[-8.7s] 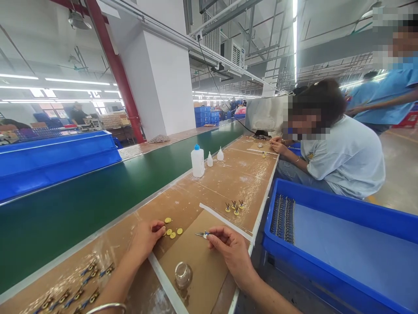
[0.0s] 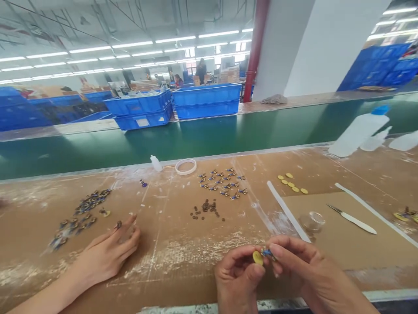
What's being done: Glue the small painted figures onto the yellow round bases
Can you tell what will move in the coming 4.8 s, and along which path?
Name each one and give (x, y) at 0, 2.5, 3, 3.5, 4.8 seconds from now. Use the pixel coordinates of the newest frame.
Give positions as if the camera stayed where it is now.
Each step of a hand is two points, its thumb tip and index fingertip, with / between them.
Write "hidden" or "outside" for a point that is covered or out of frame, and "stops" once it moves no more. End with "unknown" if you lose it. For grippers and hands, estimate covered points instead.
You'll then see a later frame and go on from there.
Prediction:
yellow round base: (258, 258) (239, 248) stops
small blue painted figure: (267, 253) hidden (283, 232) (284, 231) (287, 233)
small dark and gold painted figure: (118, 225) (118, 225) (106, 245) hidden (136, 264)
left hand: (265, 268)/(252, 250) (190, 247)/(182, 237) (119, 239)/(111, 234) unknown

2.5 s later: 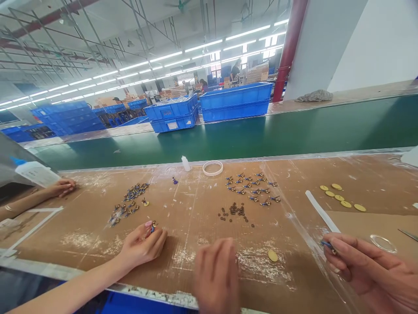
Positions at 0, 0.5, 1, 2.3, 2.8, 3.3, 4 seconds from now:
small dark and gold painted figure: (152, 229) (157, 227) hidden (184, 247) (189, 246) (182, 243) (188, 250)
left hand: (220, 244)/(212, 233) (161, 224)/(153, 219) unknown

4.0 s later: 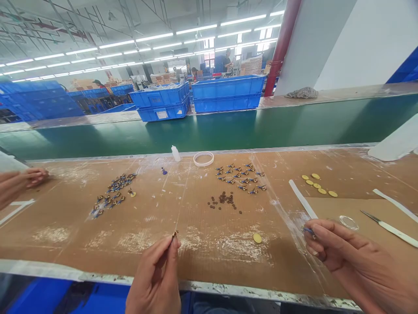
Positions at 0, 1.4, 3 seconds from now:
small dark and gold painted figure: (174, 235) (180, 242) (183, 243)
left hand: (177, 241)/(168, 237) (180, 242)/(168, 239) (185, 255)/(181, 247)

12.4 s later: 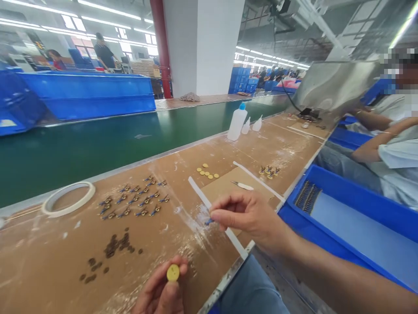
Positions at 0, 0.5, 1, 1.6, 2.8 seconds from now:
small blue painted figure: (209, 222) (169, 281) stops
right hand: (206, 216)/(208, 214) (165, 284)/(174, 271) (164, 286)/(174, 271) (163, 284)/(173, 271) (170, 279)/(172, 277)

